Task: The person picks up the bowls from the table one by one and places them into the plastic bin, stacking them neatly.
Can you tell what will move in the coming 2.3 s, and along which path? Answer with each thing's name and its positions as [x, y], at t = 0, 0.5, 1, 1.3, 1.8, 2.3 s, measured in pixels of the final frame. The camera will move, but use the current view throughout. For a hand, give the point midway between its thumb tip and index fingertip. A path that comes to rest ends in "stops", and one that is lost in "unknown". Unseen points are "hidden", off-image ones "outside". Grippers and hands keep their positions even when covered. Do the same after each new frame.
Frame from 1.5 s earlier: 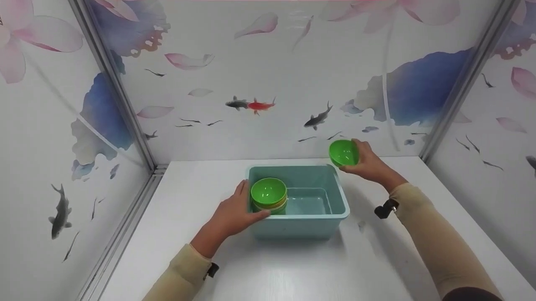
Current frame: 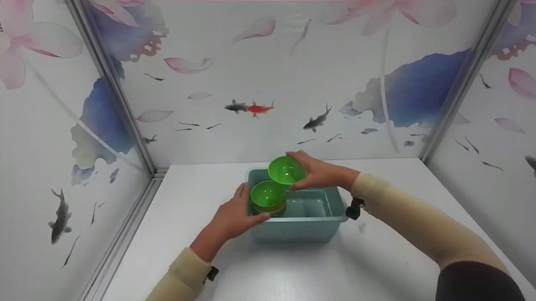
green plastic bowl: [286, 171] [270, 175] [268, 181] [268, 184] [266, 192] [265, 193]
right hand: [291, 173] [276, 175] [273, 181] [273, 184] [271, 190] [272, 193]

